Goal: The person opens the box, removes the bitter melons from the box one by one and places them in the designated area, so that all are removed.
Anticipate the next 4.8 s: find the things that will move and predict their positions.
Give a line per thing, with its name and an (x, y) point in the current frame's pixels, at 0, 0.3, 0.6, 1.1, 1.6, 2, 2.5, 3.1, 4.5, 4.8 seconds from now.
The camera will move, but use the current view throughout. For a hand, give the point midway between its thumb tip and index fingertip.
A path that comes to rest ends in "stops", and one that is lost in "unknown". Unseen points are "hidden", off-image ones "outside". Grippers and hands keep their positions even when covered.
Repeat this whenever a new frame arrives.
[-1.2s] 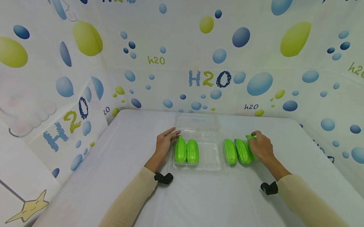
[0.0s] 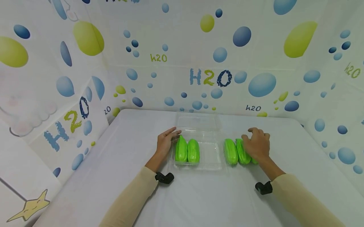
green bitter melon: (193, 152) (193, 152) (193, 152) (193, 152) (193, 152) (193, 152) (193, 152) (193, 152) (200, 146) (203, 145)
right hand: (243, 133) (228, 132) (219, 133) (207, 135) (195, 138) (191, 140) (187, 143) (185, 146) (190, 138) (194, 137)

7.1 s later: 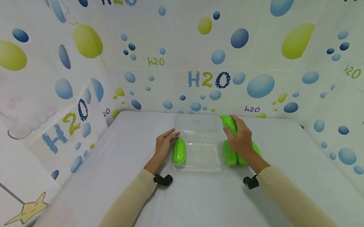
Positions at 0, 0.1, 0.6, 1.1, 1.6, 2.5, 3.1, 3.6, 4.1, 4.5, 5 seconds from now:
green bitter melon: (231, 127) (233, 126) (242, 127) (250, 130) (255, 132) (263, 139) (265, 146) (263, 149) (263, 150) (263, 150) (264, 152)
right hand: (224, 121) (226, 121) (235, 122) (243, 124) (249, 126) (258, 132) (258, 138) (257, 141) (257, 140) (258, 139) (258, 136)

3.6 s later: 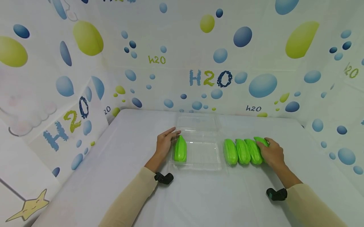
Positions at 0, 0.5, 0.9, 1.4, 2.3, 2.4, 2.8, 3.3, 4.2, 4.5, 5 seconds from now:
right hand: (258, 140) (258, 139) (259, 139) (260, 135) (252, 131) (251, 130) (249, 130) (244, 130) (234, 130) (230, 131) (225, 129)

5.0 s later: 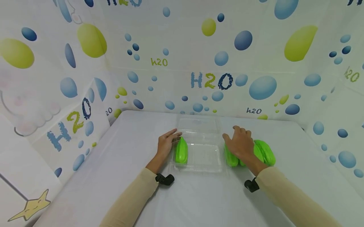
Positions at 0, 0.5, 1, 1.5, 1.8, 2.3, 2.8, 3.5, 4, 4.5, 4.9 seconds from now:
right hand: (226, 131) (220, 131) (214, 130) (210, 130) (207, 130) (203, 130) (200, 130) (195, 130) (191, 131) (187, 133) (185, 135)

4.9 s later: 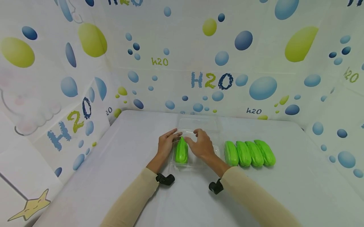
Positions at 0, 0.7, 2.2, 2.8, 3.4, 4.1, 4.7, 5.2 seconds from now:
green bitter melon: (181, 152) (181, 152) (181, 152) (182, 152) (183, 152) (186, 149) (189, 147) (189, 146)
right hand: (186, 135) (184, 138) (177, 143) (175, 147) (174, 147) (176, 143) stops

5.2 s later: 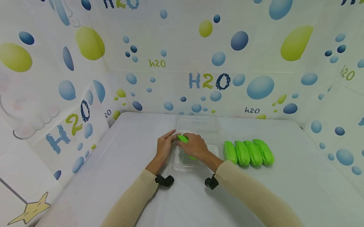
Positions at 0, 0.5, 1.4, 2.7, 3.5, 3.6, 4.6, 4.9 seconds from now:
green bitter melon: (188, 146) (190, 147) (194, 146) (200, 144) (205, 140) (206, 140) (213, 135) (215, 133)
right hand: (176, 141) (179, 139) (183, 139) (190, 137) (195, 133) (195, 133) (203, 127) (204, 126)

